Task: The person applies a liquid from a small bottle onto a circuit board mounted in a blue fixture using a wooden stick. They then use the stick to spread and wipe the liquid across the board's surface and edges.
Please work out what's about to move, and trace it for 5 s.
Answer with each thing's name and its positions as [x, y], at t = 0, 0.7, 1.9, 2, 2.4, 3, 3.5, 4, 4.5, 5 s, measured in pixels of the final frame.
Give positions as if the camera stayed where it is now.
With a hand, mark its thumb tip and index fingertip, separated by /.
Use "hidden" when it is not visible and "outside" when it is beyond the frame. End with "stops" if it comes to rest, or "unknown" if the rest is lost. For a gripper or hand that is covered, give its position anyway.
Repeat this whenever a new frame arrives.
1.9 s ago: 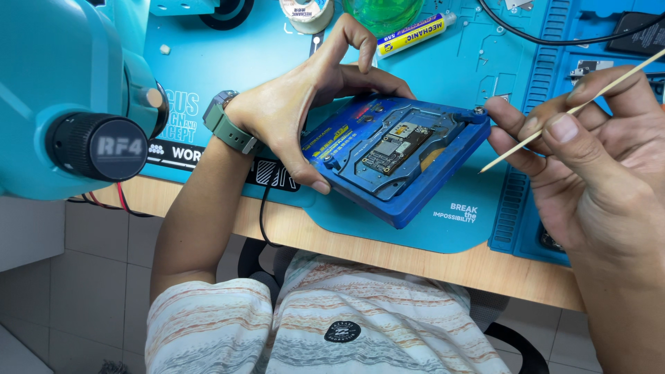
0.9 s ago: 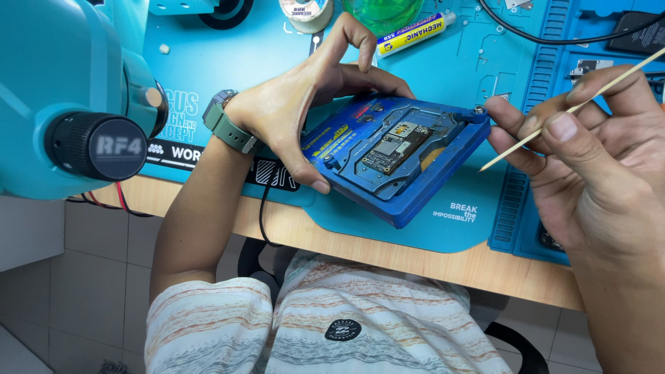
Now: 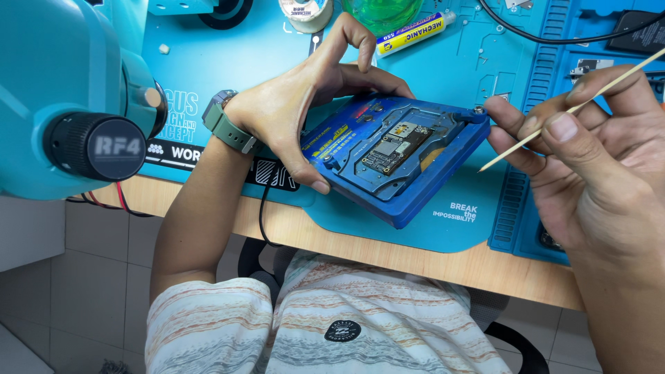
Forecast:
thin wooden stick: [575, 109] [576, 107] [576, 108] [576, 108] [575, 108] [574, 107] [574, 108] [575, 107] [588, 97] [590, 96]

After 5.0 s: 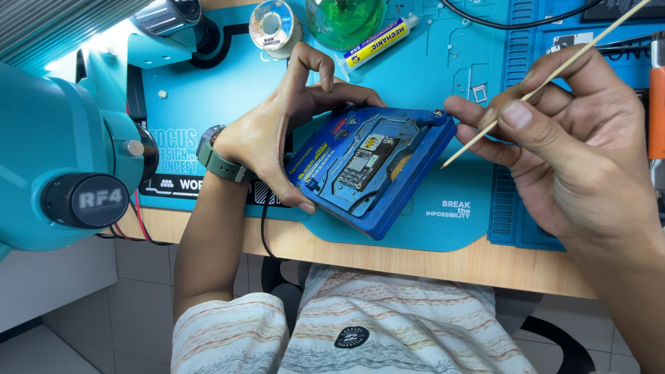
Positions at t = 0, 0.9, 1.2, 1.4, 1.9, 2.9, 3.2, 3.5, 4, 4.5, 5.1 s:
blue heating fixture with circuit board: [366, 166] [369, 168] [385, 168] [399, 169] [404, 164] [377, 150] stops
thin wooden stick: [548, 82] [546, 80] [546, 68] [531, 74] [483, 98] [478, 105] stops
left hand: [307, 210]/[324, 96] [310, 213]/[324, 98] [352, 221]/[349, 106] [370, 221]/[374, 116] [374, 213]/[383, 127] [341, 170]/[335, 113] [332, 146]/[327, 116] stops
right hand: [504, 111]/[525, 89] [509, 103]/[532, 83] [525, 75]/[547, 60] [523, 70]/[542, 54] [473, 96]/[487, 82] [466, 106]/[484, 89] stops

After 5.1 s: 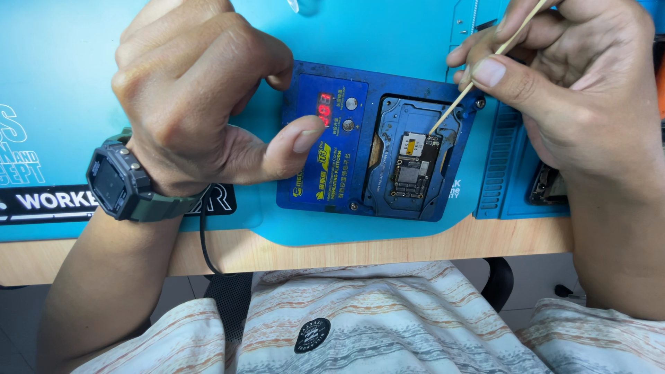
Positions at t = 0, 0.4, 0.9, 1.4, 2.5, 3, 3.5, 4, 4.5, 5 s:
left hand: [314, 137]/[279, 80] [315, 138]/[280, 80] [317, 132]/[280, 81] [317, 129]/[280, 80] [317, 131]/[280, 78] [316, 131]/[280, 80] [317, 129]/[280, 78] [351, 246]/[366, 99] [353, 246]/[395, 101] [359, 225]/[389, 102]

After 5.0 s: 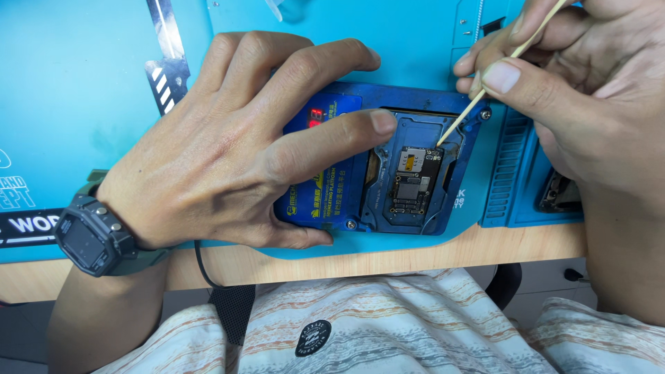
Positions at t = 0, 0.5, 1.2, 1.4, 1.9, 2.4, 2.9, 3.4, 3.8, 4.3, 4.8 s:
thin wooden stick: [501, 72] [499, 72] [555, 62] [580, 75] [558, 41] [540, 16] [493, 70] [485, 76] stops
left hand: [354, 250]/[384, 121] [357, 247]/[382, 116] [340, 263]/[384, 119] [339, 267]/[381, 117] [338, 273]/[381, 110] [340, 272]/[380, 107] [337, 269]/[382, 108] [356, 259]/[385, 104] [356, 257]/[386, 102] [352, 262]/[383, 104] [351, 265]/[382, 104]
right hand: [490, 64]/[517, 40] [489, 65]/[516, 40] [574, 36]/[543, 65] [616, 59]/[574, 52] outside/[623, 7] outside/[639, 2] [520, 21]/[482, 59] [497, 25]/[489, 71] [495, 24]/[485, 77] [492, 27]/[493, 63] [491, 29]/[481, 79]

